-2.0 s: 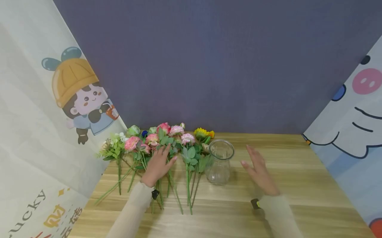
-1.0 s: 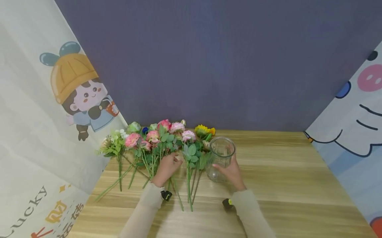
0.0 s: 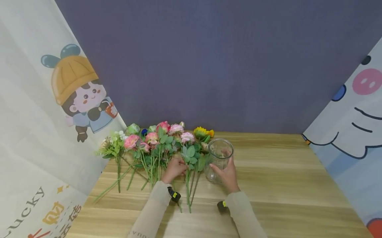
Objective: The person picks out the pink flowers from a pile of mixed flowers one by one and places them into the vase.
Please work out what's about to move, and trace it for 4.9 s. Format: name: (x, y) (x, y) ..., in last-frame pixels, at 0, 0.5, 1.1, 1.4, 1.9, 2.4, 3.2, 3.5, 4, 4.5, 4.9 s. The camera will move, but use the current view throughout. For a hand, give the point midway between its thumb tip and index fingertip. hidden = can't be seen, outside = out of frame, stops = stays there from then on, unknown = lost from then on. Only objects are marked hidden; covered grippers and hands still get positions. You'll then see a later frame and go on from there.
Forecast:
pale pink peony stem with two blooms and a bud: (188, 154) (189, 153) (189, 148) (189, 144) (191, 141) (193, 139) (205, 140) (207, 140) (212, 141) (221, 138) (233, 133)
left hand: (189, 167) (187, 166) (188, 160) (188, 157) (191, 153) (194, 153) (206, 156) (210, 158) (212, 160) (211, 157) (200, 155)
right hand: (219, 157) (219, 157) (219, 157) (219, 157) (225, 158) (234, 158) (214, 165) (211, 165) (212, 167) (217, 164) (226, 159)

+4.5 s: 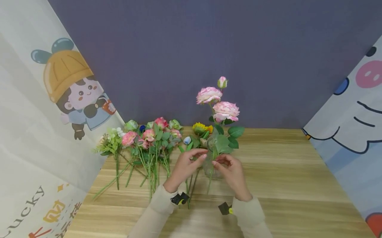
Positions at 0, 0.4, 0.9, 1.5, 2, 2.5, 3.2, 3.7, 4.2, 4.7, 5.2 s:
pale pink peony stem with two blooms and a bud: (220, 136) (232, 130) (241, 122) (248, 115) (252, 108) (256, 101) (254, 103) (247, 110) (242, 114) (236, 118) (232, 121)
left hand: (209, 154) (198, 152) (179, 154) (168, 159) stops
right hand: (216, 162) (225, 156) (232, 148) (237, 137) (239, 131) (242, 123) (241, 125) (236, 131) (233, 136) (231, 139) (229, 140)

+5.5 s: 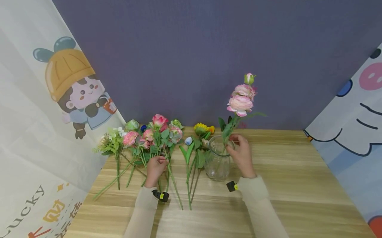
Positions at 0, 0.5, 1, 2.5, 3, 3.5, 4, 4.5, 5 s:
pale pink peony stem with two blooms and a bud: (233, 122) (225, 131) stops
coral pink peony stem with two blooms and a bud: (159, 147) (159, 147) (159, 147) (169, 142) (166, 143) (164, 143) (165, 145) (165, 144) (167, 143)
left hand: (168, 161) (168, 161) (168, 159) (170, 152) stops
right hand: (231, 143) (229, 143) (233, 142) (240, 148) stops

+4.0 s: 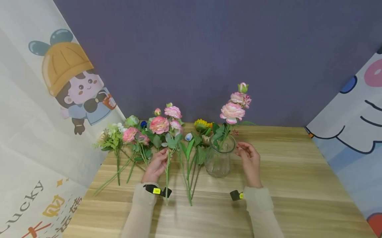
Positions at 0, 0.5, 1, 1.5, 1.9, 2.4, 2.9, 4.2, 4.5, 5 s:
pale pink peony stem with two blooms and a bud: (171, 137) (171, 135) (172, 137) (169, 136) (170, 137) (172, 136) (170, 132) (166, 130) (168, 127) (180, 127)
coral pink peony stem with two blooms and a bud: (165, 142) (165, 140) (167, 140) (174, 139) (175, 141) (168, 140) (162, 142) (164, 153) stops
left hand: (171, 151) (171, 151) (170, 151) (171, 151) (172, 152) (169, 149) (167, 148) (168, 143) (173, 142) (183, 144)
right hand: (242, 147) (242, 147) (243, 146) (242, 146) (243, 146) (243, 147) (244, 147) (244, 148) (243, 149) (230, 157)

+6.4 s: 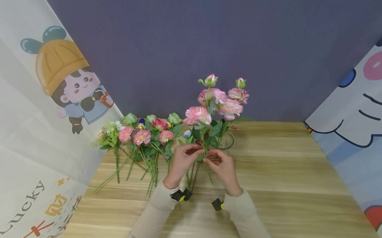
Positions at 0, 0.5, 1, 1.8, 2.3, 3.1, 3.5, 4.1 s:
pale pink peony stem with two blooms and a bud: (207, 130) (215, 129) (223, 126) (246, 118) (262, 112) (275, 105) (278, 101) (286, 96)
left hand: (205, 150) (207, 149) (191, 145) (166, 150) (164, 153) (165, 155) stops
right hand: (206, 157) (210, 156) (214, 155) (233, 145) (245, 136) (257, 123) (260, 118) (266, 113)

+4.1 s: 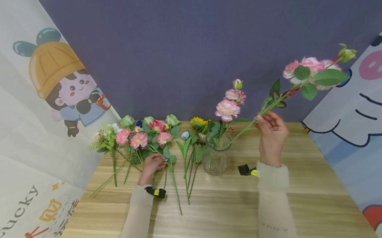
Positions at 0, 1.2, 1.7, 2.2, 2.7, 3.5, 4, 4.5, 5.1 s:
pale pink peony stem with two blooms and a bud: (284, 97) (258, 109) (249, 113) (245, 116) (246, 119) stops
coral pink peony stem with two blooms and a bud: (161, 154) (161, 155) (162, 156) (163, 157) (163, 157) (165, 158) (164, 157) (166, 153) (170, 148)
left hand: (164, 158) (165, 160) (167, 160) (167, 161) (168, 163) (175, 168) (174, 167) (172, 162) (178, 156)
right hand: (264, 114) (241, 129) (236, 134) (232, 137) (234, 138) (241, 146) (233, 159) (231, 161) (215, 167)

